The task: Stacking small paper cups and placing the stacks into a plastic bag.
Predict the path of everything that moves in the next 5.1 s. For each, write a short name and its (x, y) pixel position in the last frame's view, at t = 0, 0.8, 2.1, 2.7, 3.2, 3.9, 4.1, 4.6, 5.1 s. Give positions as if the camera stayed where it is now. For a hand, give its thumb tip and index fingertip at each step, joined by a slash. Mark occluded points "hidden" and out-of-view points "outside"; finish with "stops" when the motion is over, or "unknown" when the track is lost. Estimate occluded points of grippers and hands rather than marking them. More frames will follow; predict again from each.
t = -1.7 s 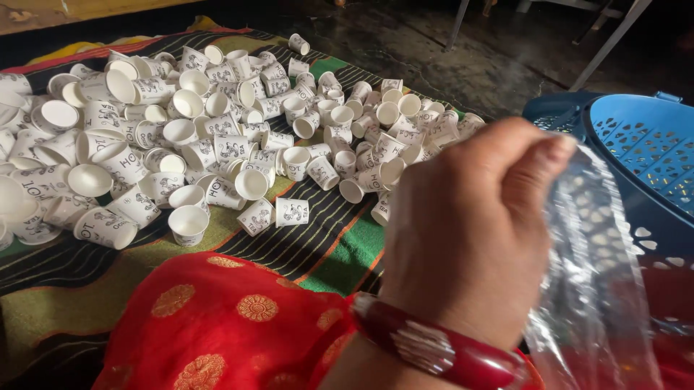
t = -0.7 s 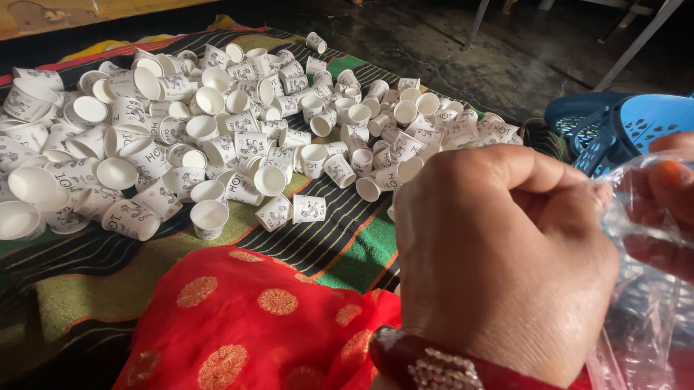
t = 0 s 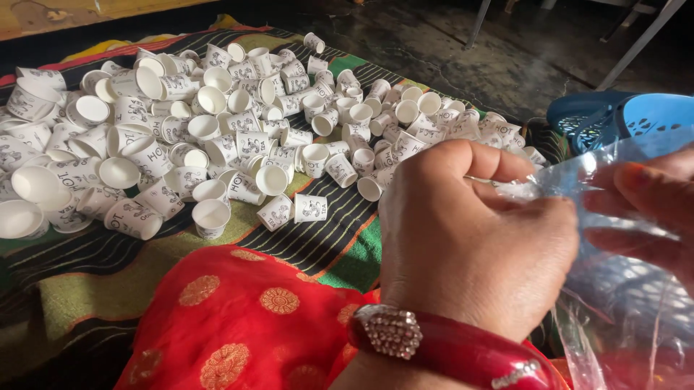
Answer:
clear plastic sleeve bag: (627, 265) (532, 224) (517, 152) (542, 140) (546, 99) (582, 122) (597, 113) (603, 109) (617, 115)
left hand: (571, 192)/(517, 184) (495, 70)/(492, 91) (439, 150)/(445, 200) (477, 190)/(491, 197) (471, 134)/(475, 135) (510, 135)/(483, 135) (516, 134)/(471, 130) (516, 122)/(505, 138) (503, 125)/(485, 92)
right hand: (641, 174)/(632, 183) (563, 186)/(532, 172) (653, 62)/(613, 70) (670, 62)/(621, 59) (529, 159)/(490, 132) (562, 117)/(507, 107) (554, 116)/(518, 103) (555, 133)/(539, 95) (544, 135)/(503, 138)

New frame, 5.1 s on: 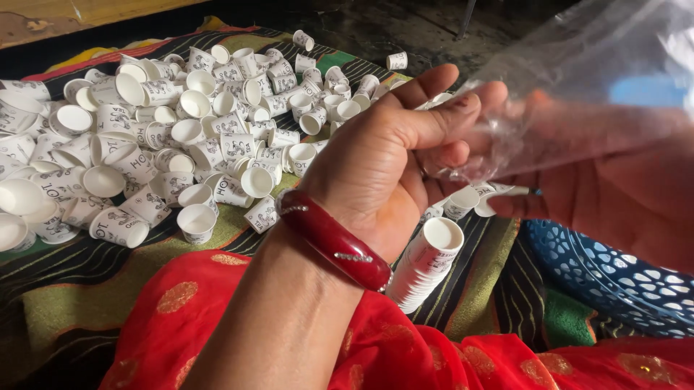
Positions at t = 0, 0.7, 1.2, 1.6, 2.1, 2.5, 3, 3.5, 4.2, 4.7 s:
clear plastic sleeve bag: (586, 92) (576, 102) (580, 144) (564, 146) (554, 147) (544, 151) (534, 155) (526, 150) (512, 143) (520, 147)
left hand: (464, 109)/(449, 76) (463, 129)/(484, 161) (404, 148)/(400, 149) (406, 196)/(398, 186) (416, 206)/(405, 194) (404, 221)/(399, 208) (393, 235)/(381, 225) (382, 247)/(370, 229) stops
right hand: (516, 118)/(477, 124) (522, 132)/(483, 122) (503, 177)/(473, 160) (466, 207)/(448, 193) (473, 198)/(451, 207) (456, 218)/(439, 218) (454, 237)/(440, 234) (465, 256)/(451, 235) (455, 263)/(439, 246) (455, 270)/(444, 249)

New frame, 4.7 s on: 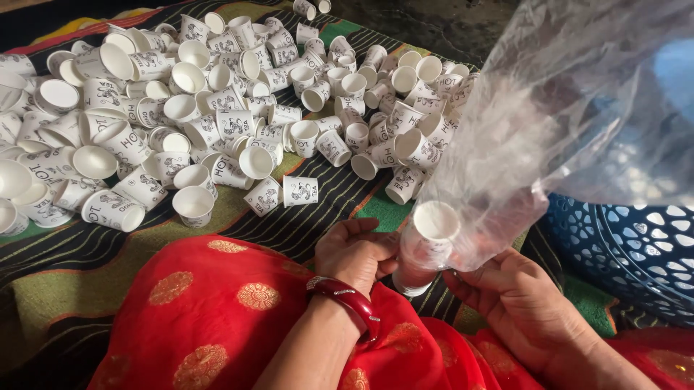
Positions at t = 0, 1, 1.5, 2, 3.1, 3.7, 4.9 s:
clear plastic sleeve bag: (548, 130) (548, 165) (536, 140) (540, 138) (529, 145) (545, 193) (480, 180)
tall stack of paper cups: (425, 248) (425, 248) (442, 256) (444, 251) (443, 244) (436, 258) (442, 239)
left hand: (392, 241)/(374, 222) (405, 246)/(395, 226) (401, 262)/(400, 244) (395, 263)/(397, 255) (396, 256)/(396, 247) (390, 248)/(391, 239) (418, 274)/(410, 228)
right hand: (470, 264)/(457, 241) (473, 238)/(459, 223) (453, 260)/(440, 259) (445, 270)/(433, 270) (434, 251)/(425, 252) (434, 264)/(434, 243) (437, 293)/(448, 252)

